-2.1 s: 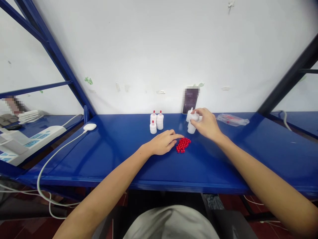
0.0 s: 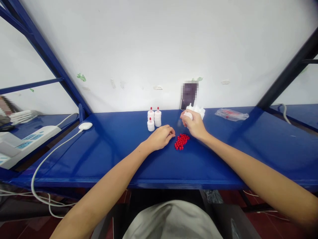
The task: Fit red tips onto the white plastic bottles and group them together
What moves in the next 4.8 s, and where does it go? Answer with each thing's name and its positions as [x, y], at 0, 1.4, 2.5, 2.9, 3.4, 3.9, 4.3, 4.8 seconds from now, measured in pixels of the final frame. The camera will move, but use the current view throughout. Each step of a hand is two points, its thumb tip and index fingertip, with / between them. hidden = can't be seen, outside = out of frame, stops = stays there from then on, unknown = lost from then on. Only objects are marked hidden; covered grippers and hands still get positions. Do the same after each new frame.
white plastic nozzle cap: [188, 116] [182, 128] [168, 121] [141, 115] [152, 121] stops
white plastic nozzle cap: hidden hidden hidden hidden hidden [187, 120] [183, 122] [181, 127]
stack of white plastic nozzle caps: [189, 119] [185, 130] [186, 127] [197, 119] [192, 124] [188, 125] [185, 124] [184, 128]
small red tip: hidden [177, 129] [162, 118] [146, 111] [147, 113] [149, 116] stops
small red tip: hidden hidden hidden hidden hidden hidden [172, 121] [176, 126]
left hand: [174, 134]/[174, 136] [176, 131]/[177, 129] [164, 121]/[165, 120] [148, 113]/[146, 113] [158, 122]/[159, 119] [176, 135]/[181, 134] [172, 123]/[173, 122] [176, 129]/[176, 127]
right hand: [180, 116]/[181, 119] [177, 132]/[180, 131] [175, 126]/[181, 130] [183, 119]/[191, 123] [188, 117]/[186, 123] [185, 120]/[182, 120] [181, 124]/[178, 123] [179, 129]/[177, 130]

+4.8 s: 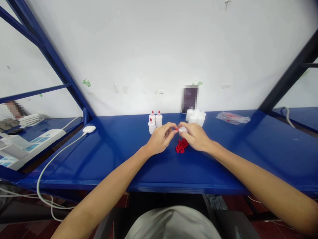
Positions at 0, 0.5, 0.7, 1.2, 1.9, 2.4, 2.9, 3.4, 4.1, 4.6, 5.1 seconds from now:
white plastic nozzle cap: [182, 130] [184, 133] [183, 132] [141, 116] [151, 121] stops
white plastic nozzle cap: hidden hidden hidden [189, 120] [191, 120] [190, 122] [184, 129] [185, 131] [162, 132] [159, 132] [159, 132]
stack of white plastic nozzle caps: [185, 131] [187, 130] [188, 130] [190, 129] [193, 127] [192, 130] [187, 130] [190, 127] [195, 123] [194, 125] [189, 124]
small red tip: [177, 129] [162, 121] [157, 118] [146, 112] [150, 116] stops
small red tip: hidden hidden hidden hidden hidden hidden [177, 127] [170, 128] [163, 128] [159, 128] [159, 128]
left hand: [177, 132]/[177, 130] [177, 137]/[181, 134] [178, 136]/[180, 134] [149, 113]/[147, 113] [173, 141]/[178, 138] [178, 141]/[181, 141] [178, 129]/[177, 127] [178, 133]/[180, 131] [163, 131]/[161, 131] [175, 139]/[181, 136] [177, 139]/[183, 137]
right hand: [180, 132]/[178, 133] [174, 132]/[179, 138] [174, 131]/[179, 138] [187, 119]/[185, 123] [187, 117]/[186, 119] [184, 122]/[184, 123] [178, 132]/[179, 133] [175, 130]/[182, 137] [180, 124]/[187, 125] [193, 117]/[190, 118] [185, 120]/[184, 119]

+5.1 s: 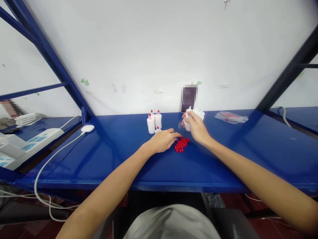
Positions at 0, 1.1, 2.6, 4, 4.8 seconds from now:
stack of white plastic nozzle caps: [188, 123] [182, 133] hidden [182, 128] [179, 129]
left hand: [176, 138]/[182, 136] [178, 136]/[180, 134] [172, 131]/[168, 140] [179, 135]/[180, 134] [174, 131]/[175, 129]
right hand: [185, 119]/[183, 118] [176, 132]/[182, 140] [182, 133]/[184, 135] [177, 130]/[177, 128] [176, 128]/[172, 125]

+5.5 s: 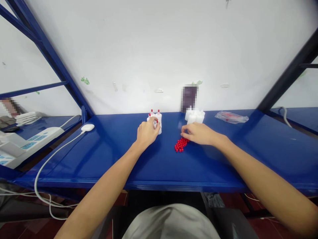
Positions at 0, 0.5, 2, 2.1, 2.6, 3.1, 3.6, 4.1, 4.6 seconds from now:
stack of white plastic nozzle caps: [200, 118] [199, 119] [200, 118] [199, 119] [199, 124] [191, 128] [186, 126] [185, 131] [185, 134]
white plastic nozzle cap: hidden hidden hidden hidden [201, 116] [193, 120] [184, 123] [183, 130] [183, 133]
left hand: [158, 124]/[157, 121] [177, 139]/[185, 137] [176, 137]/[179, 138] [176, 137]/[178, 138] [175, 136]/[177, 135] [175, 135]/[176, 133] [173, 135]/[174, 133] [176, 132]/[176, 129] [176, 136]/[178, 134]
right hand: [183, 135]/[185, 137] [201, 114]/[195, 104] [199, 115]/[199, 109] [198, 115]/[199, 110] [195, 115]/[197, 115] [185, 119]/[185, 121] [178, 123]/[179, 126] [179, 132]/[180, 130] [174, 134]/[181, 136]

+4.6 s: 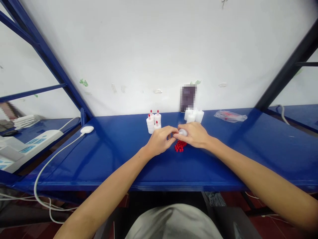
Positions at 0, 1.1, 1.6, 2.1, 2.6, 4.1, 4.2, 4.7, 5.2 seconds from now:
stack of white plastic nozzle caps: [185, 133] [191, 126] [188, 125] [187, 123] [186, 124] [184, 130] [185, 130] [185, 131] hidden
white plastic nozzle cap: [182, 133] [153, 121] [156, 124] [157, 124] [157, 124] [157, 124] [157, 124] [157, 124] hidden
white plastic nozzle cap: hidden hidden [187, 123] [186, 122] [185, 123] [181, 128] [182, 128] [183, 131] [162, 112]
small red tip: hidden hidden hidden hidden hidden [176, 127] [176, 127] [166, 119] [157, 112]
left hand: [176, 136]/[178, 134] [157, 119]/[156, 119] [159, 124]/[157, 117] [175, 140]/[182, 136] [177, 139]/[179, 139] [176, 128]/[174, 126] [177, 128]/[175, 127] [178, 132]/[179, 131] [161, 114]/[158, 114]
right hand: [174, 134]/[181, 136] [181, 124]/[186, 128] [180, 123]/[182, 127] [180, 122]/[181, 125] [178, 123]/[179, 124] [175, 132]/[172, 126] [175, 131]/[172, 127] [173, 129]/[182, 137] [177, 123]/[184, 133]

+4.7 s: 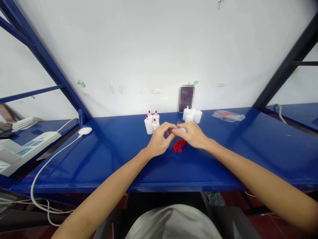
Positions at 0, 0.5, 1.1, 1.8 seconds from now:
stack of white plastic nozzle caps: [183, 131] hidden hidden [188, 125]
white plastic nozzle cap: [181, 131] [160, 113] [156, 118] [154, 120]
small red tip: [164, 120] [155, 113] [153, 115] [153, 116]
left hand: [176, 132]/[177, 131] [159, 114]/[156, 114] [155, 118]/[155, 117] [174, 142]/[177, 141]
right hand: [172, 129]/[181, 137] [176, 123]/[183, 133] [176, 122]/[184, 131] [185, 112]/[183, 121]

